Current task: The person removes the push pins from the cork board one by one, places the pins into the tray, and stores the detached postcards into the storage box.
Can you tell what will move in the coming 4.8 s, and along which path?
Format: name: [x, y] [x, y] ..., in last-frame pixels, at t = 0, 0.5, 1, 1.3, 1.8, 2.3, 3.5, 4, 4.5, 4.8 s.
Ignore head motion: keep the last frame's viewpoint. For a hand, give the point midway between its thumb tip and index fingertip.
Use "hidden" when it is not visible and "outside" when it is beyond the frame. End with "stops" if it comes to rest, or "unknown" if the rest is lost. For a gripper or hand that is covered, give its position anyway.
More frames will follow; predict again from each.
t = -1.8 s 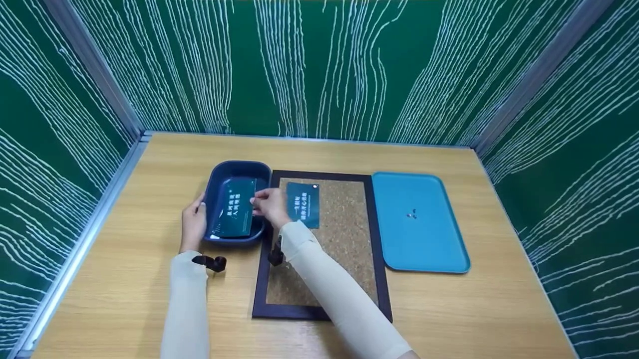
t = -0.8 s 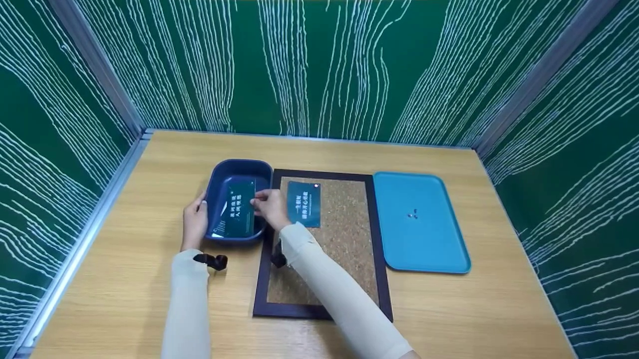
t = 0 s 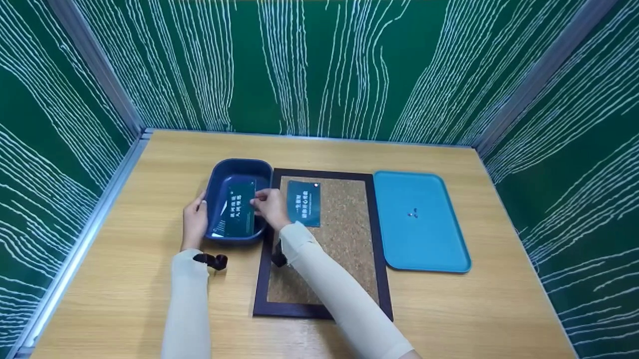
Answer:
right hand: [265, 196] [265, 196] [267, 197] [268, 198] [270, 197] [282, 193] [325, 184] [330, 185] stops

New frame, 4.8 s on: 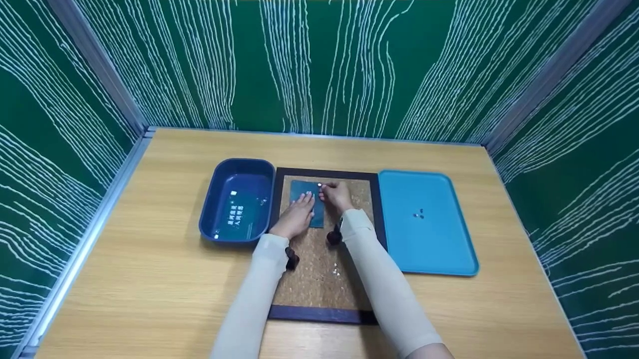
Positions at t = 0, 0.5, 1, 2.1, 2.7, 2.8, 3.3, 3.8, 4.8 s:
small metal push pin: [319, 184] [319, 185] [319, 184] [319, 185] [318, 187] [318, 187] [321, 190] [326, 193] [342, 195]
right hand: [335, 184] [334, 184] [332, 183] [333, 185] [333, 186] [332, 187] [335, 189] [342, 193] [356, 194]

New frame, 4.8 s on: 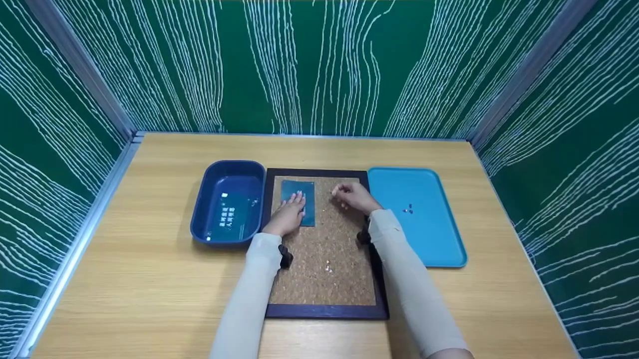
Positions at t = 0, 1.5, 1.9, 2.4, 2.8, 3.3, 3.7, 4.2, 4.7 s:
small metal push pin: [332, 192] [368, 194] [380, 195] [392, 196] [402, 197] [409, 202] [410, 205] stops
right hand: [346, 192] [381, 193] [393, 194] [406, 195] [416, 196] [424, 200] stops

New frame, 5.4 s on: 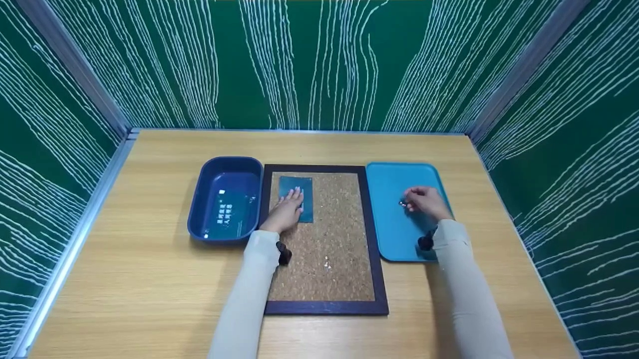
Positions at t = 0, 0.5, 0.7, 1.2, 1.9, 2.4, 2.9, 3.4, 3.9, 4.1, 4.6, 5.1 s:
right hand: [418, 192] [405, 187] [398, 185] [377, 184] [354, 185] [341, 187] [332, 188] [330, 190] [329, 190] [328, 191] [325, 190] [323, 196]

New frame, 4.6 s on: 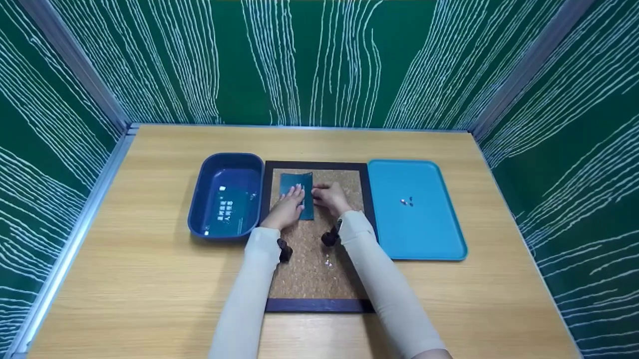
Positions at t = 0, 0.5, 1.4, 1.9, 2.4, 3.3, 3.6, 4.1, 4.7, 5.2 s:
left hand: [317, 196] [317, 196] [316, 186] [295, 165] [251, 161] [206, 181] [207, 185] stops

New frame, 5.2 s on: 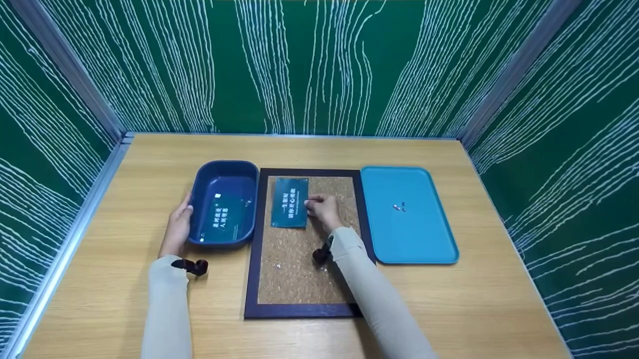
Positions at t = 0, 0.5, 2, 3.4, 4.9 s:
teal postcard with white text: [290, 202] [286, 198] [245, 193] [222, 209] hidden
right hand: [320, 198] [317, 196] [276, 190] [249, 203] unknown

